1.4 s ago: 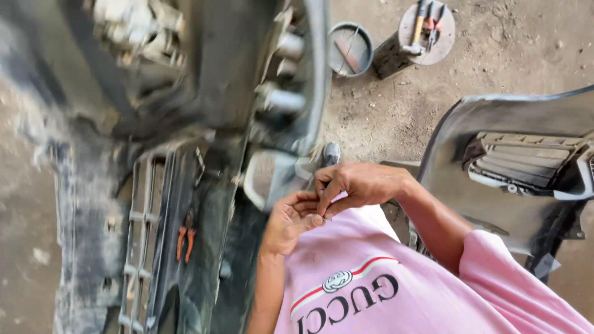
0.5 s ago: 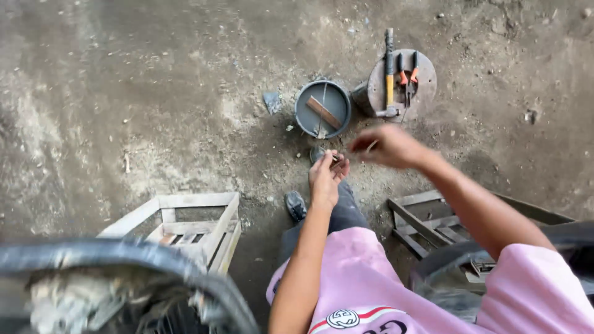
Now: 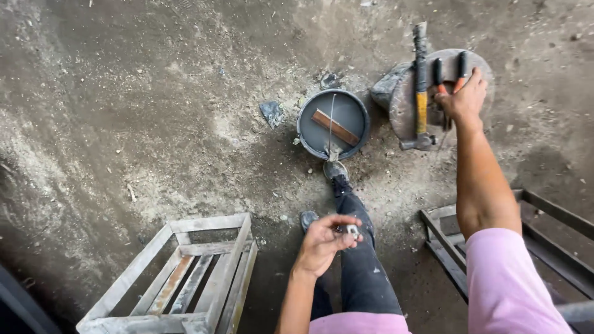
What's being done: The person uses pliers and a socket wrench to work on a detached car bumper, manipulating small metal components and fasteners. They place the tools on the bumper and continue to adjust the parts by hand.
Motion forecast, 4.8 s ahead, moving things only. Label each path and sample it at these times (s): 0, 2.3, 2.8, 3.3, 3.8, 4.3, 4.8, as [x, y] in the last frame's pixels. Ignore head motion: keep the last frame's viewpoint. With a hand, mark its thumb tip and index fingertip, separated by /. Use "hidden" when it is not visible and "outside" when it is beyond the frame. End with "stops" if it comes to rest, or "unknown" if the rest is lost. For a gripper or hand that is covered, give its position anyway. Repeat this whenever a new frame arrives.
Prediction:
long-nose pliers with orange and black handles: [450, 96] hidden hidden hidden outside outside outside
small metal clip nut: [353, 231] hidden hidden outside outside outside outside
left hand: [350, 237]/[353, 220] [175, 253]/[192, 248] outside/[147, 331] outside outside outside outside

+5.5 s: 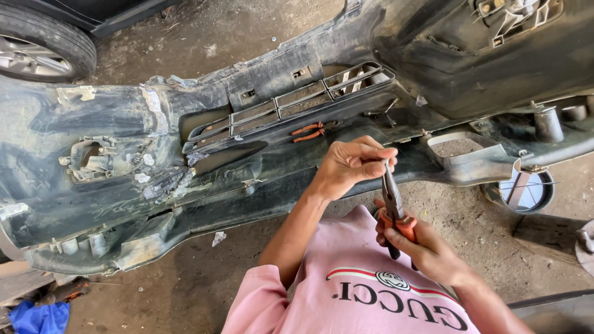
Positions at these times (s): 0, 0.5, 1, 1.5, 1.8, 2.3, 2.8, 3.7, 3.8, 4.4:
long-nose pliers with orange and black handles: [395, 213] [397, 222] [396, 236] [400, 224] [400, 230] [390, 227] [380, 226] [382, 218] [382, 215] [389, 226]
small metal clip nut: [384, 162] [388, 168] [387, 181] [376, 176] [369, 176] [367, 183] [359, 183] [377, 172] [377, 172] [375, 180]
left hand: [380, 167]/[389, 148] [391, 184]/[392, 156] [390, 186]/[389, 167] [371, 184]/[384, 165] [355, 181]/[375, 163] [358, 192]/[382, 177] [351, 196]/[369, 175] [366, 179]/[381, 164] [369, 179]/[383, 162] [364, 194]/[385, 169]
right hand: [389, 232]/[376, 212] [390, 238]/[374, 237] [389, 275]/[385, 263] [399, 244]/[377, 221] [404, 251]/[379, 227] [398, 252]/[373, 244] [383, 244]/[360, 223] [374, 235]/[360, 231] [377, 233]/[363, 234] [393, 242]/[369, 239]

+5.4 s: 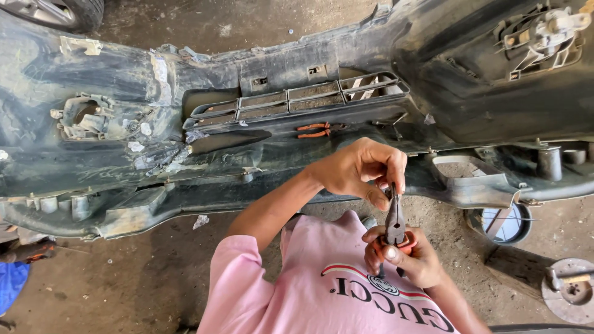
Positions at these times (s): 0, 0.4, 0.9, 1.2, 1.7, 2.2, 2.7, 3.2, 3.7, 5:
long-nose pliers with orange and black handles: [394, 234] [405, 224] [403, 220] [397, 220] [386, 210] [386, 208] [384, 203] [384, 202] [385, 197] [383, 189]
small metal clip nut: [390, 191] [403, 186] [397, 172] [392, 173] [388, 165] [382, 153] [380, 159] [385, 157] [385, 156] [386, 151]
left hand: [383, 210]/[397, 192] [394, 204]/[415, 176] [386, 182]/[404, 156] [383, 179]/[401, 156] [380, 164]/[398, 153] [374, 154]/[389, 136] [374, 159]/[386, 143] [378, 158]/[393, 145] [380, 158]/[391, 141] [379, 148]/[395, 153]
right hand: [387, 251]/[367, 240] [396, 239]/[379, 221] [400, 239]/[384, 209] [390, 236]/[377, 213] [376, 223]/[365, 211] [380, 225]/[371, 199] [373, 217]/[364, 206] [372, 214]/[363, 202] [374, 209]/[370, 187] [363, 200]/[366, 186]

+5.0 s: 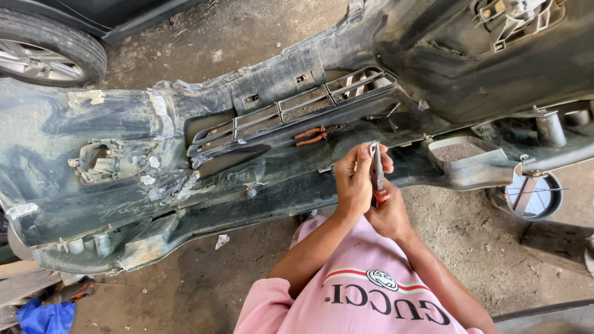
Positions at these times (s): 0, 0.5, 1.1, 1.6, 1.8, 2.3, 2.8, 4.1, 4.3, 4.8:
long-nose pliers with orange and black handles: [379, 186] [385, 198] [393, 220] [394, 221] [392, 225] [402, 228] [407, 234] [409, 227] [404, 233] [404, 234]
small metal clip nut: [373, 148] [388, 161] [375, 171] [379, 187] [382, 195] [387, 197] [398, 201] [403, 203] [396, 206] [394, 208]
left hand: [365, 146]/[383, 149] [380, 164]/[398, 154] [366, 180]/[388, 167] [369, 199]/[397, 183] [367, 207]/[394, 194] [368, 206]/[403, 190] [383, 220]/[408, 200] [394, 216]/[409, 196] [384, 215]/[407, 198] [383, 221]/[406, 202]
right hand: [361, 200]/[362, 186] [366, 212]/[363, 208] [390, 242]/[364, 215] [388, 245]/[365, 231] [386, 250]/[358, 226] [395, 251]/[365, 240] [404, 258]/[375, 251] [396, 248]/[376, 234] [396, 253]/[368, 229] [396, 256]/[368, 237]

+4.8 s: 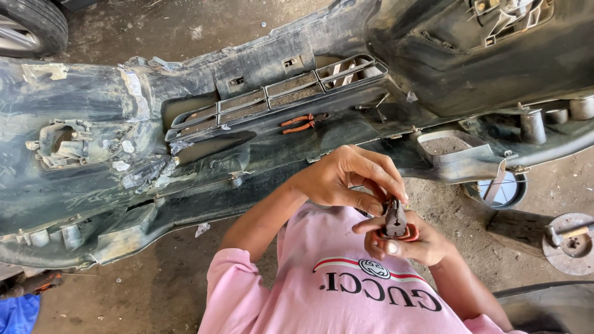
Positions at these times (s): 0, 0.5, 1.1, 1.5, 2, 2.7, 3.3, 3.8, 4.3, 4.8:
long-nose pliers with orange and black handles: [395, 227] [385, 225] [406, 211] [395, 195] [394, 189] [405, 192] [396, 194] [394, 192] [388, 188] [388, 186]
small metal clip nut: [390, 202] [398, 194] [373, 157] [374, 153] [371, 162] [369, 160] [384, 160] [379, 155] [376, 149] [375, 144]
left hand: [378, 215]/[401, 196] [389, 209]/[406, 188] [362, 169]/[371, 146] [364, 161]/[368, 154] [370, 174]/[376, 151] [366, 163]/[380, 139] [382, 174]/[377, 155] [375, 165]/[374, 151] [372, 160]/[372, 149] [374, 158]/[371, 142]
right hand: [388, 250]/[360, 231] [369, 245]/[344, 234] [396, 232]/[372, 196] [383, 215]/[374, 185] [381, 194]/[384, 169] [394, 206]/[393, 178] [381, 205]/[385, 195] [378, 202]/[381, 177] [373, 199]/[377, 177] [371, 196]/[376, 182]

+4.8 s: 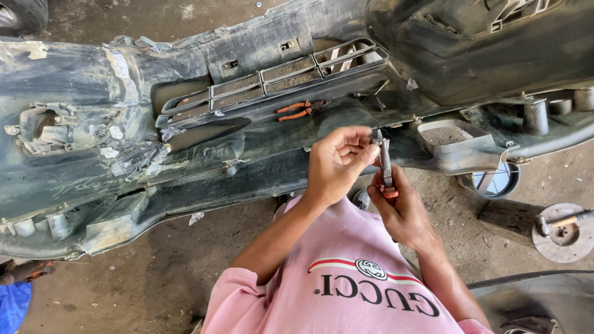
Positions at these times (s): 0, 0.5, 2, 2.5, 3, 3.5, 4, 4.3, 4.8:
long-nose pliers with orange and black handles: [387, 179] [380, 186] [382, 184] [398, 187] [397, 183] [397, 184] [388, 180] [385, 179] [401, 181]
small metal clip nut: [376, 136] [363, 138] [362, 153] [367, 163] [374, 166] [370, 166] [372, 160] [375, 155] [375, 160]
left hand: [374, 151]/[371, 134] [359, 145]/[360, 132] [361, 162]/[358, 148] [363, 170]/[360, 158] [371, 178]/[369, 160] [374, 175]/[375, 156] [372, 165]/[372, 149] [374, 159]/[372, 148] [369, 167]/[372, 154]
right hand: [370, 190]/[375, 175] [365, 196]/[368, 173] [371, 188]/[377, 158] [378, 191]/[384, 162] [384, 183]/[392, 157] [385, 184]/[391, 162] [374, 174]/[379, 173] [372, 174]/[376, 174] [378, 178]/[388, 153]

